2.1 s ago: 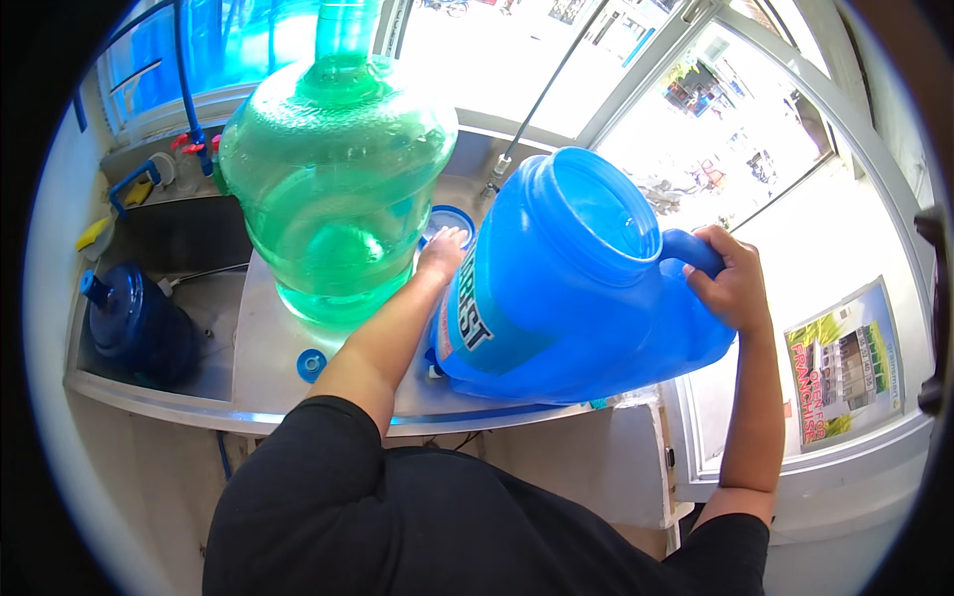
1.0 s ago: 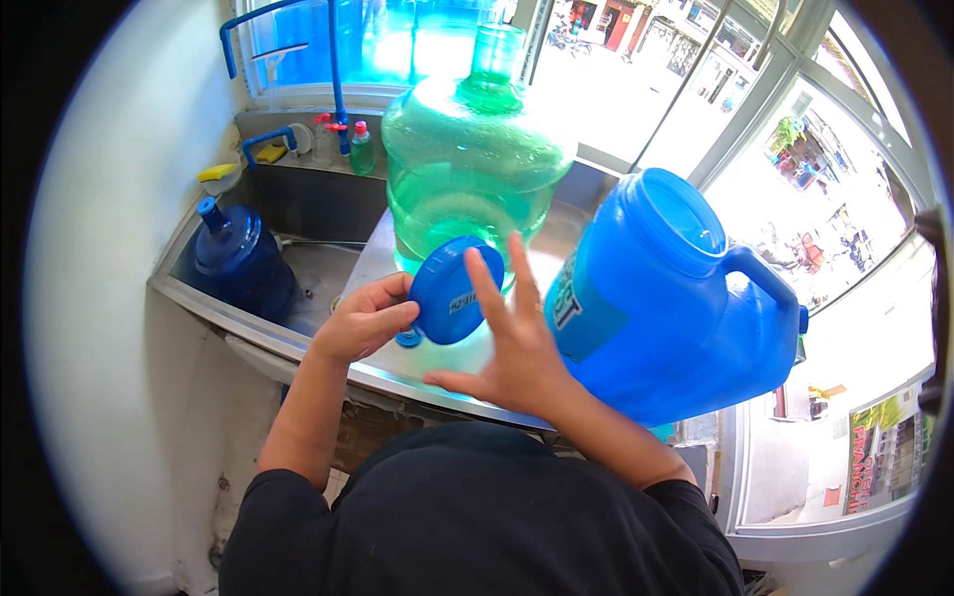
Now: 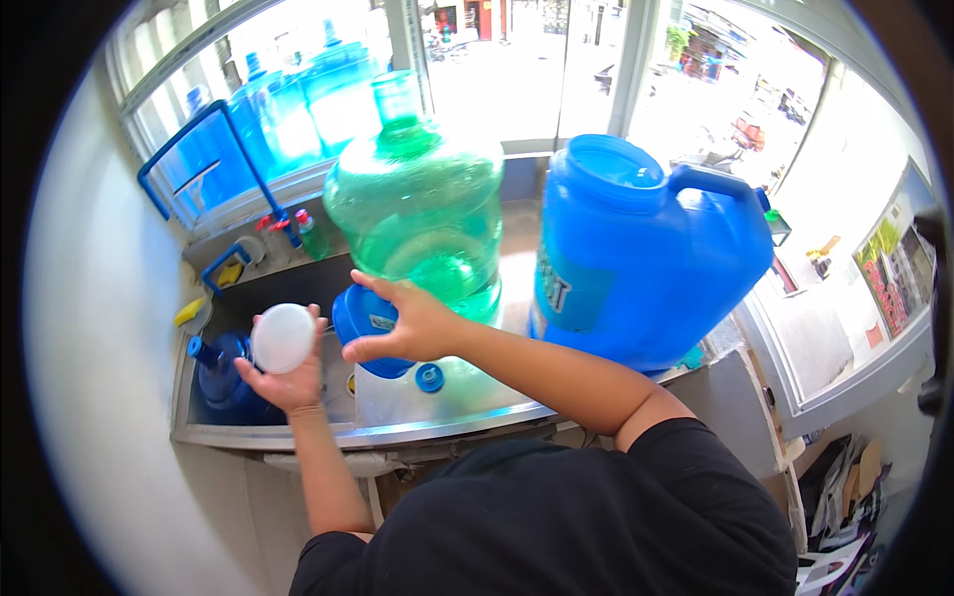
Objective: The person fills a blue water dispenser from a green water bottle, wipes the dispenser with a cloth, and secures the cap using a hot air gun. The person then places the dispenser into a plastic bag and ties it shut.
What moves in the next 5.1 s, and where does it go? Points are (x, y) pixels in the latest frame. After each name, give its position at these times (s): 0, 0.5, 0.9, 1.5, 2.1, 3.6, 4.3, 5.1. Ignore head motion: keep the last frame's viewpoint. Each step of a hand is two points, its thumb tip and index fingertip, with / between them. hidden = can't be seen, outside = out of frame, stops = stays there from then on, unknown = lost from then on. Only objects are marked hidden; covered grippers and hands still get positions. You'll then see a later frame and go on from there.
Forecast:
large blue screw lid: (373, 328) (757, 153) (726, 117) (734, 127) (616, 129) (606, 161) stops
white inner lid: (282, 338) (590, 139) (620, 157) (626, 165) (599, 165) hidden hidden hidden
left hand: (234, 360)/(258, 308) (614, 175)/(591, 116) (647, 197)/(622, 140) (652, 185)/(625, 147) (511, 39)/(541, 61) (598, 190)/(509, 110) (659, 216)/(580, 102) (677, 221)/(590, 111)
right hand: (354, 361)/(358, 273) (828, 160)/(745, 99) (788, 110)/(724, 83) (800, 128)/(735, 91) (619, 156)/(584, 77) (618, 134)/(638, 144) (590, 129)/(606, 136) (585, 116)/(588, 130)

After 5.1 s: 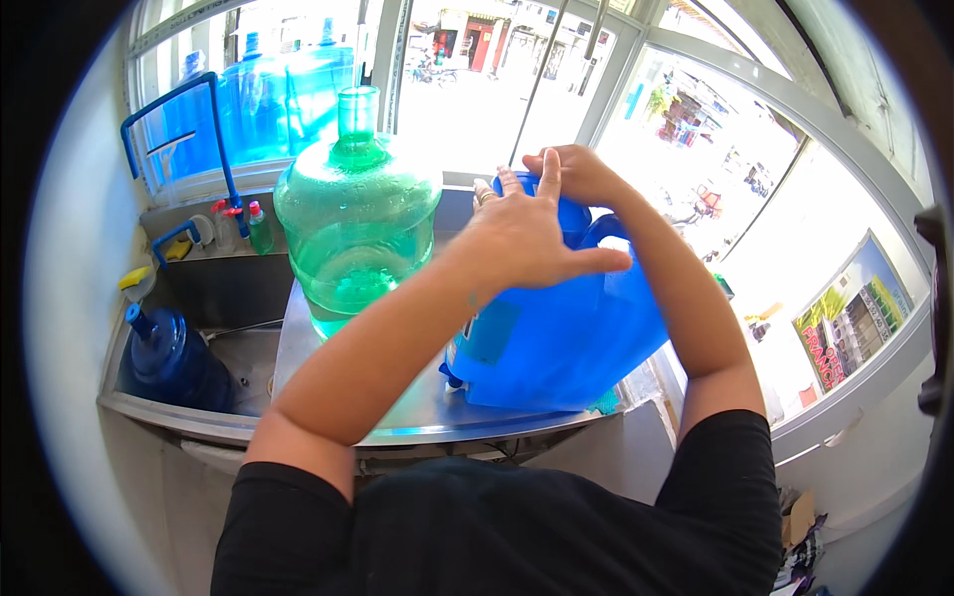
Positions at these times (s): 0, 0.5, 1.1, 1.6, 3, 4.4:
large blue screw lid: (546, 206) (554, 205) (553, 206) (563, 216) hidden (538, 208)
left hand: (596, 266)/(532, 153) (579, 265)/(537, 162) (572, 263)/(544, 154) (570, 254)/(565, 187) outside (385, 393)/(388, 364)
right hand: (527, 158)/(530, 172) (529, 167)/(532, 176) (553, 171)/(567, 192) (599, 199)/(605, 216) (353, 467)/(355, 476) (500, 308)/(529, 259)

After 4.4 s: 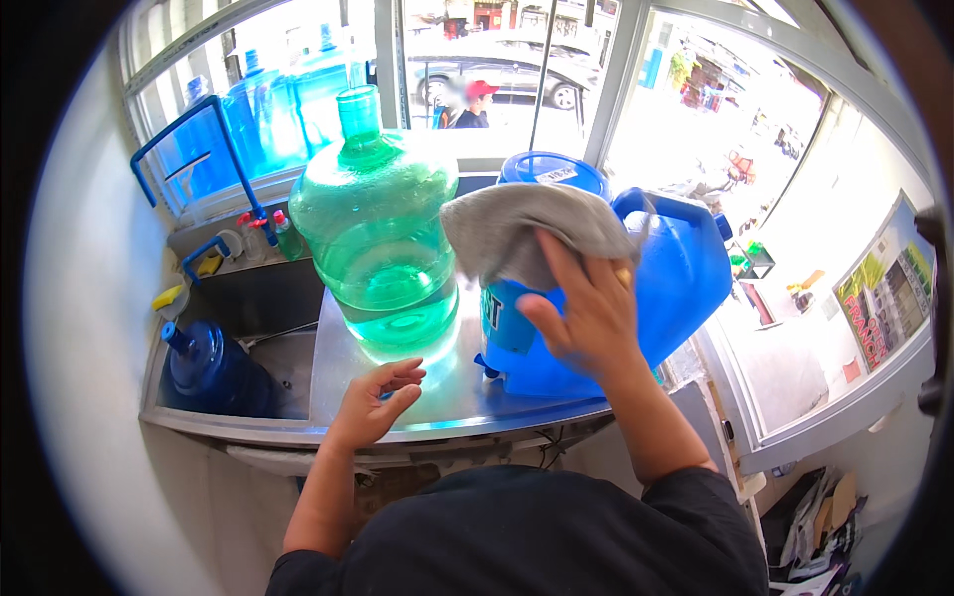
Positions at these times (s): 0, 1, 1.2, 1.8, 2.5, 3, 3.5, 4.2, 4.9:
blue water dispenser jug: (611, 283) (611, 283) (611, 283) (593, 287) (578, 286) (589, 288) (588, 286) (557, 247) (567, 262)
gray wiping cloth: (529, 234) (616, 331) (637, 206) (596, 389) (674, 304) (644, 359) (704, 327) (627, 267) (594, 366)
left hand: (417, 389)/(419, 360) (519, 212)/(517, 168) (521, 215)/(514, 168) (518, 208)/(507, 160) (503, 203)/(500, 158) (499, 204)/(493, 158) (540, 330)/(464, 273) (479, 162)/(521, 172) (425, 367)/(441, 359)
right hand: (523, 298)/(550, 243) (586, 331)/(608, 311) (597, 230)/(624, 231) (576, 378)/(591, 357) (637, 304)/(703, 274) (638, 326)/(697, 310) (717, 247)/(687, 230) (598, 276)/(632, 229) (613, 328)/(649, 305)

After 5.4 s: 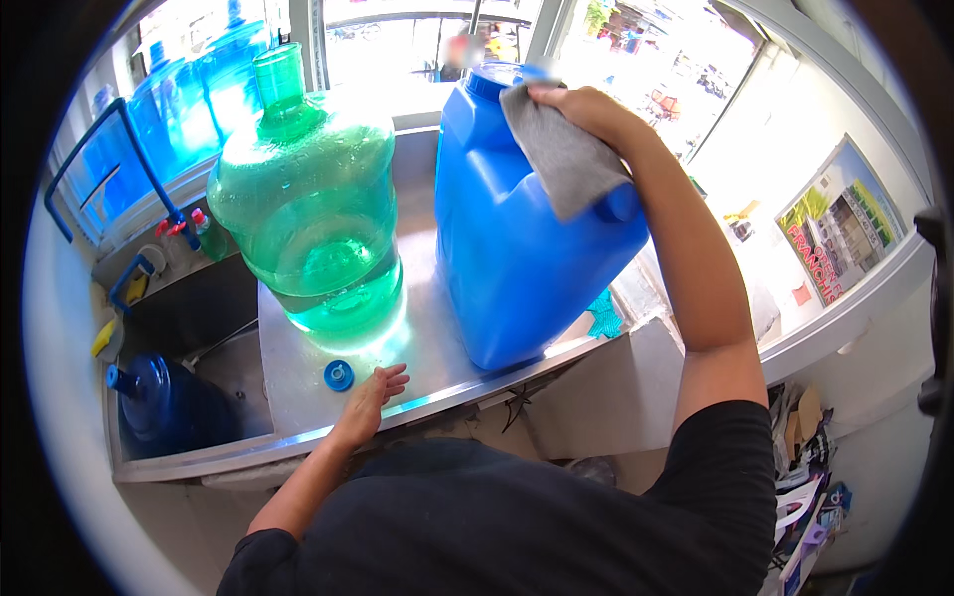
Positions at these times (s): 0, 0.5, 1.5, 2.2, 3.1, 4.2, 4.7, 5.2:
blue water dispenser jug: (525, 231) (525, 231) (525, 231) (525, 231) (525, 231) (500, 201) (511, 207) (526, 220)
gray wiping cloth: (563, 152) (597, 183) (600, 182) (560, 156) (514, 111) (584, 231) (529, 331) (653, 248)
left hand: (379, 367)/(403, 366) (454, 353)/(448, 322) (466, 357)/(444, 322) (464, 358)/(444, 325) unknown
right hand: (530, 90)/(547, 123) (576, 140)/(534, 174) (634, 229)/(560, 172) (521, 153)/(516, 125) (500, 132)/(475, 130) (551, 240)/(624, 195) (502, 331)/(598, 283) (653, 206)/(647, 193)

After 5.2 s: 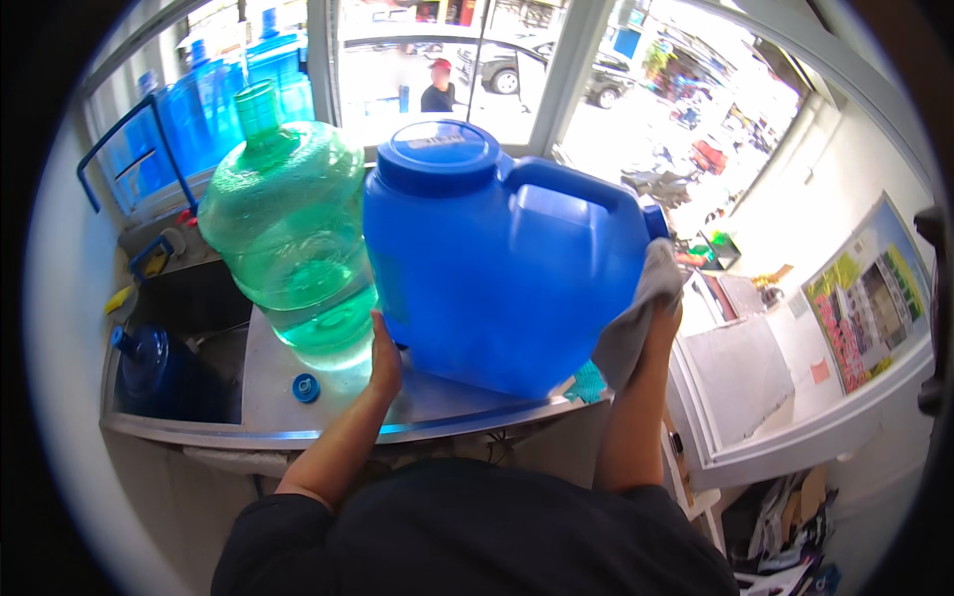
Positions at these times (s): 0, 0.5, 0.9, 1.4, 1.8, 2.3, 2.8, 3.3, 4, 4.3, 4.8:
blue water dispenser jug: (499, 268) (494, 282) (498, 289) stops
gray wiping cloth: (638, 313) (569, 275) (509, 220) (426, 331) (560, 286) (552, 354) (447, 421) (445, 512) (334, 479) (361, 458) hidden
left hand: (374, 311)/(399, 305) (403, 374)/(398, 347) (356, 395)/(382, 380) (254, 444)/(286, 442) (210, 425)/(247, 424) (216, 430)/(251, 432) (304, 477)/(327, 474) (384, 491)/(381, 498) (306, 471)/(304, 467) (299, 516)/(296, 507) (338, 482)/(333, 467)
right hand: (642, 266)/(642, 249) (534, 217)/(538, 211) (422, 217)/(443, 158) (401, 376)/(409, 370) (500, 282)/(556, 240) (549, 321)/(592, 320) (440, 389)/(470, 379) (491, 504)/(467, 489) (355, 469)/(375, 469) (399, 523)/(416, 507) (475, 504)/(489, 497)

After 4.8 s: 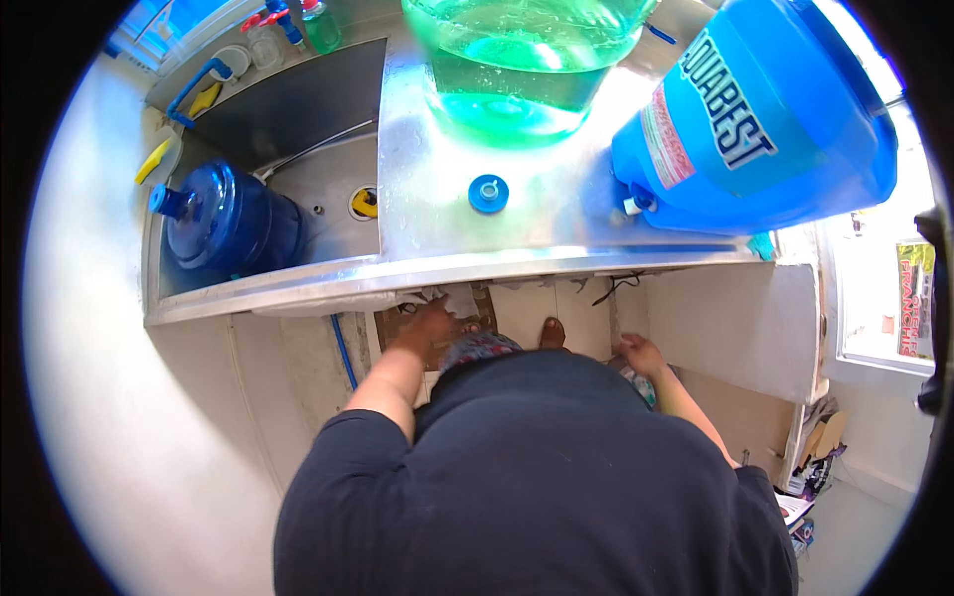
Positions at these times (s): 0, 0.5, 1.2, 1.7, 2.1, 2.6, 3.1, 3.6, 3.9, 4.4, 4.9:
teal plastic cap seal: hidden hidden hidden hidden (752, 237) (751, 233) (750, 237) (758, 226) (754, 230) (879, 157) (877, 117)
left hand: (454, 315)/(445, 297) (478, 294)/(463, 282) (539, 302)/(532, 275) (657, 261)/(655, 217) (635, 239)/(639, 198) (575, 247)/(578, 208) (566, 256)/(561, 218) (590, 260)/(581, 223) (584, 261)/(575, 224) (589, 262)/(578, 222) (577, 269)/(564, 232)
right hand: (616, 343)/(622, 336) (665, 388)/(674, 381) (739, 236)/(746, 243) (736, 242)/(743, 246) (748, 244)/(760, 246) (747, 240)/(765, 237) (751, 237)/(756, 239) (753, 223)/(753, 220) (760, 223)/(757, 221) (885, 156)/(879, 157) (887, 125)/(873, 122)

